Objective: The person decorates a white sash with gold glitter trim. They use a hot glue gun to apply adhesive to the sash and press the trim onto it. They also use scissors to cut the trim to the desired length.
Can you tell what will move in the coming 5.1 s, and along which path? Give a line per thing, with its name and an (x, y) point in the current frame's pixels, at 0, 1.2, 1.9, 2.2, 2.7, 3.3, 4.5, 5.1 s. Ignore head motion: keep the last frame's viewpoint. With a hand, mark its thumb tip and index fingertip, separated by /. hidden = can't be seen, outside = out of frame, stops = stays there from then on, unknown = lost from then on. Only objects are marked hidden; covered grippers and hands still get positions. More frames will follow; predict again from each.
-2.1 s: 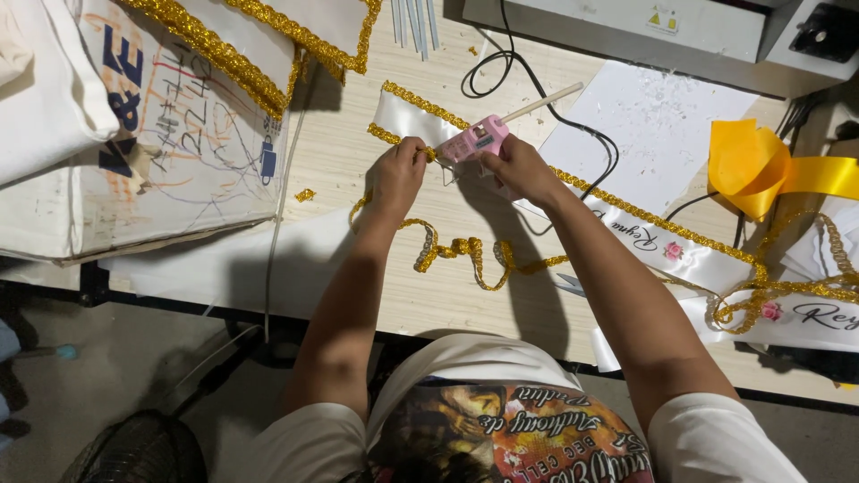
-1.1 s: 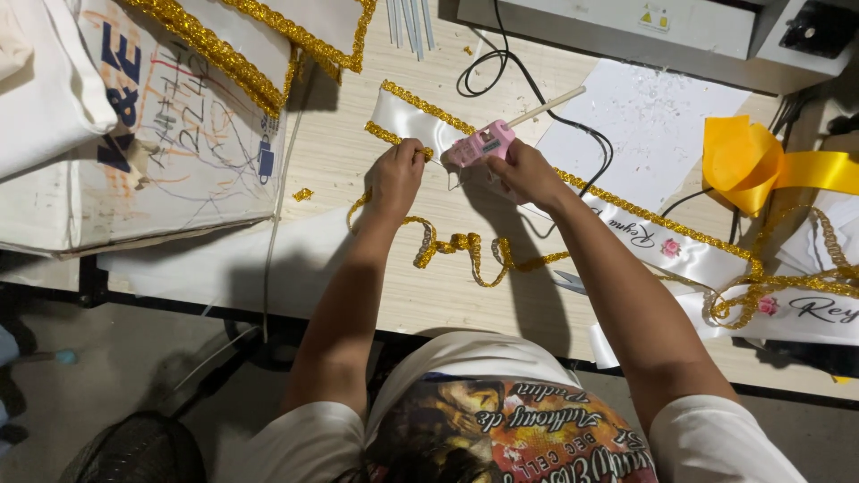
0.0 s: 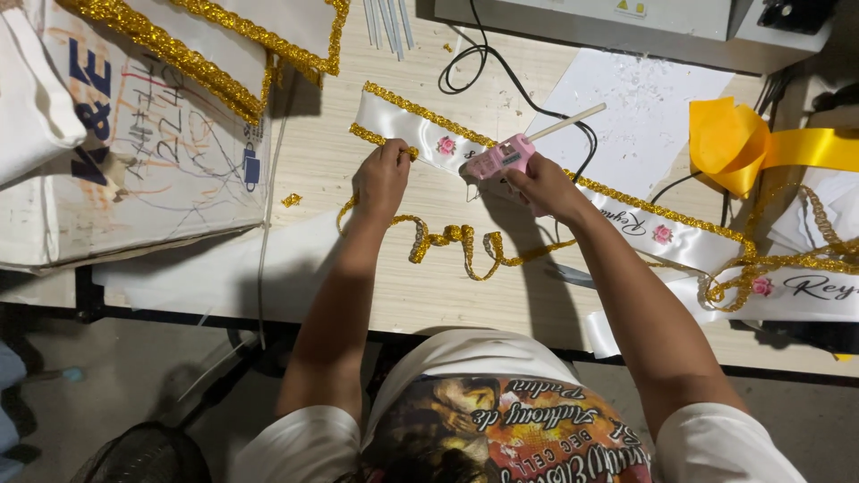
pink hot glue gun: (503, 158) (536, 180) (684, 131) (675, 114) stops
gold glitter trim: (454, 236) (461, 233) (464, 230) (463, 227) (441, 217) (447, 231) (489, 229) (501, 231)
left hand: (404, 151)/(401, 146) (411, 163)/(412, 155) (419, 188)/(412, 164) (413, 191)/(405, 165) (368, 202)/(341, 180) (434, 226)/(437, 212) (416, 179)/(426, 159) (417, 181)/(429, 159)
right hand: (508, 172)/(515, 183) (537, 197)/(543, 199) (663, 149)/(667, 143) (657, 133)/(669, 130) (473, 217)/(466, 208) (463, 192)/(450, 214) (497, 202)/(495, 221) (507, 194)/(508, 216)

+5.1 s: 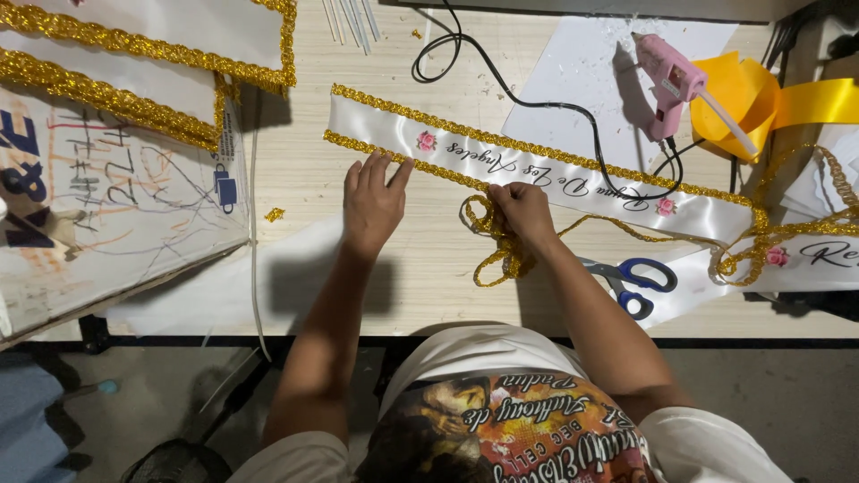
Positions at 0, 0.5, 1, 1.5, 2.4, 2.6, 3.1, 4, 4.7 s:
gold glitter trim: (489, 225) (487, 226) (489, 232) (505, 235) (524, 226) (526, 227) (526, 229) (541, 229) (546, 230)
left hand: (396, 182)/(406, 159) (404, 186)/(413, 161) (420, 196)/(424, 164) (415, 196)/(422, 164) (415, 197)/(422, 168) (416, 197)/(423, 168) (423, 200)/(415, 165) (417, 196)/(413, 168) (414, 195)/(407, 167)
right hand: (492, 187)/(495, 208) (490, 184)/(493, 207) (486, 183)/(495, 198) (510, 201)/(525, 200) (467, 219)/(455, 180) (454, 208)/(447, 178) (450, 211)/(440, 181) (484, 225)/(477, 196) (480, 227)/(481, 197)

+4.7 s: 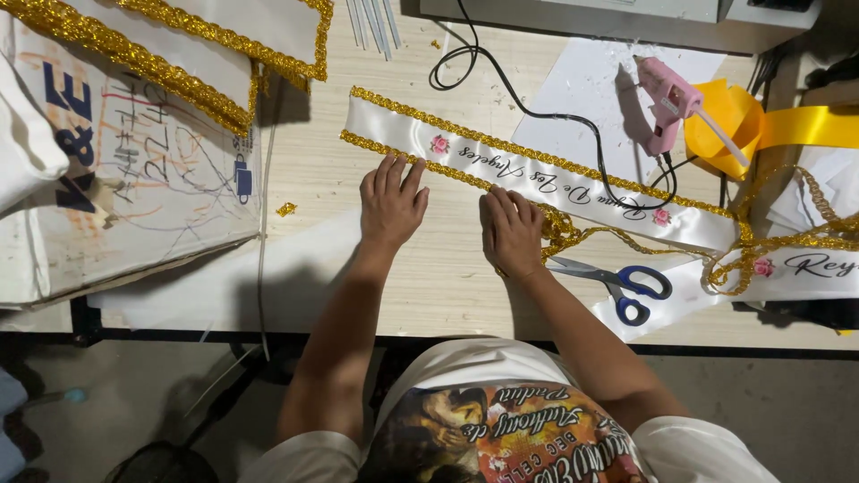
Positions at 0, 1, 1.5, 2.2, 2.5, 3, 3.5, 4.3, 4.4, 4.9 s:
gold glitter trim: (554, 228) (547, 223) (556, 224) (572, 230) (559, 222) (551, 227) (518, 245) (441, 251) (477, 306) (550, 216)
left hand: (427, 190)/(422, 161) (421, 185)/(409, 155) (422, 185)/(411, 154) (422, 170)/(417, 150) (426, 152)/(417, 145) (353, 160)/(355, 154) (485, 194)/(475, 186) (449, 175)/(447, 167) (457, 179)/(447, 164) (475, 179)/(459, 166)
right hand: (489, 224)/(492, 194) (424, 196)/(428, 170) (461, 207)/(463, 180) (504, 226)/(511, 200) (544, 235)/(574, 209) (554, 227)/(560, 219) (472, 265)/(473, 234) (448, 302)/(444, 299) (441, 307)/(434, 298) (618, 252)/(620, 236)

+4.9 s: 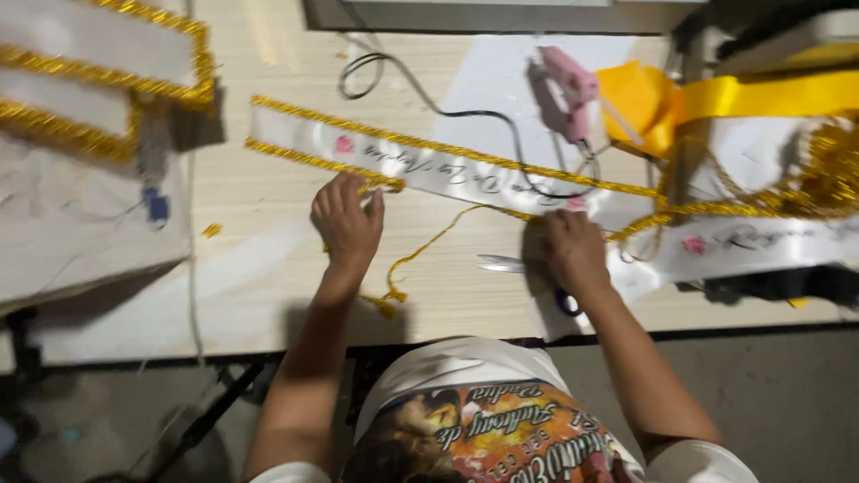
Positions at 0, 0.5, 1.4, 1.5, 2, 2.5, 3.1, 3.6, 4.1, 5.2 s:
gold glitter trim: (463, 215) (503, 216) (490, 249) (499, 241) (521, 252) (550, 260) (520, 263) (515, 233) (470, 228) (475, 241)
left hand: (378, 189)/(358, 178) (434, 202)/(427, 196) (609, 268)/(622, 258) (611, 264)/(632, 251) (584, 328)/(612, 316) (553, 370)/(583, 366) (568, 393)/(574, 380) (490, 257)/(493, 252) (411, 209)/(419, 191) (389, 183)/(385, 180)
right hand: (543, 241)/(543, 226) (579, 248)/(582, 239) (574, 302)/(555, 291) (676, 260)/(665, 246) outside unknown

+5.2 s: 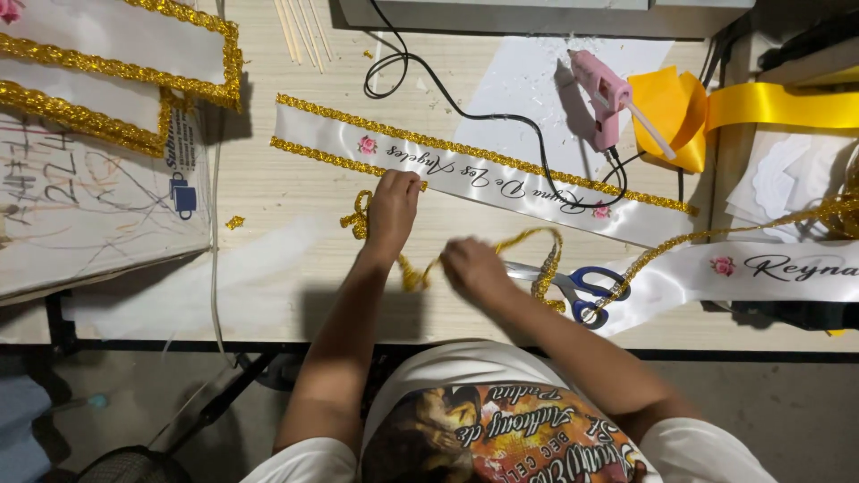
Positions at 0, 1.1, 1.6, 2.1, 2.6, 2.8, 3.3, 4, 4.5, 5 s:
pink hot glue gun: (603, 91) (606, 93) (606, 84) (467, 156) (455, 156) (451, 157) (453, 157) (474, 165) (490, 168) (503, 171)
gold glitter trim: (503, 246) (486, 237) (482, 222) (454, 225) (455, 224) (455, 223) (455, 219) (455, 216) stops
right hand: (444, 264)/(443, 254) (609, 116)/(624, 101) (595, 110)/(593, 93) (473, 170)/(476, 164) (460, 170)/(468, 163) (455, 171)/(468, 162) (456, 171)/(471, 165) (482, 175)/(493, 173) (495, 181)/(509, 177) (509, 184)/(522, 181)

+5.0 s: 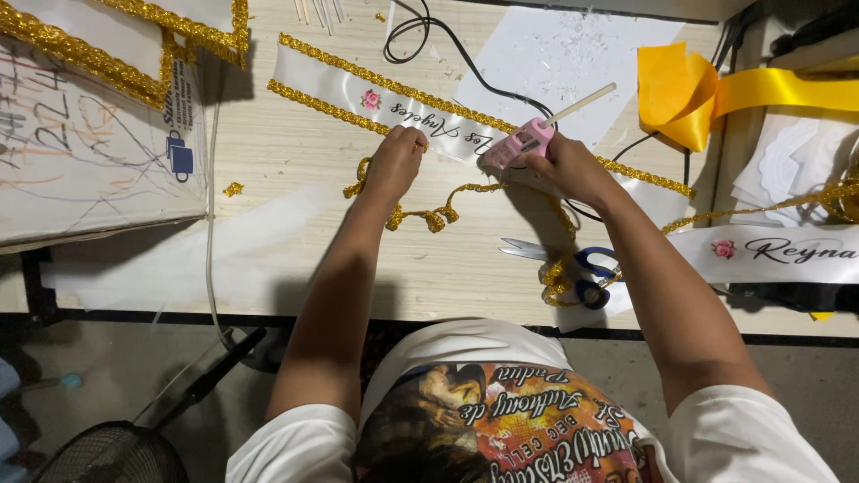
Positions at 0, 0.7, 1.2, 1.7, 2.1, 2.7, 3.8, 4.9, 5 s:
pink hot glue gun: (521, 145) (538, 153) (548, 160) (661, 107) (648, 67) (646, 75) stops
gold glitter trim: (470, 188) (470, 185) (473, 180) (486, 176) (486, 180) (473, 183) (469, 198) (501, 232) (502, 230)
left hand: (420, 149)/(422, 142) (420, 149)/(421, 143) (426, 153)/(424, 143) (445, 182)/(428, 143) (450, 195)/(428, 144) stops
right hand: (525, 160)/(536, 158) (544, 165)/(556, 165) (553, 177)/(563, 171) (636, 129)/(632, 120) (635, 85)/(644, 78) (489, 181)/(490, 169) (484, 196)/(484, 174) (539, 240)/(544, 233) (542, 250)/(545, 243)

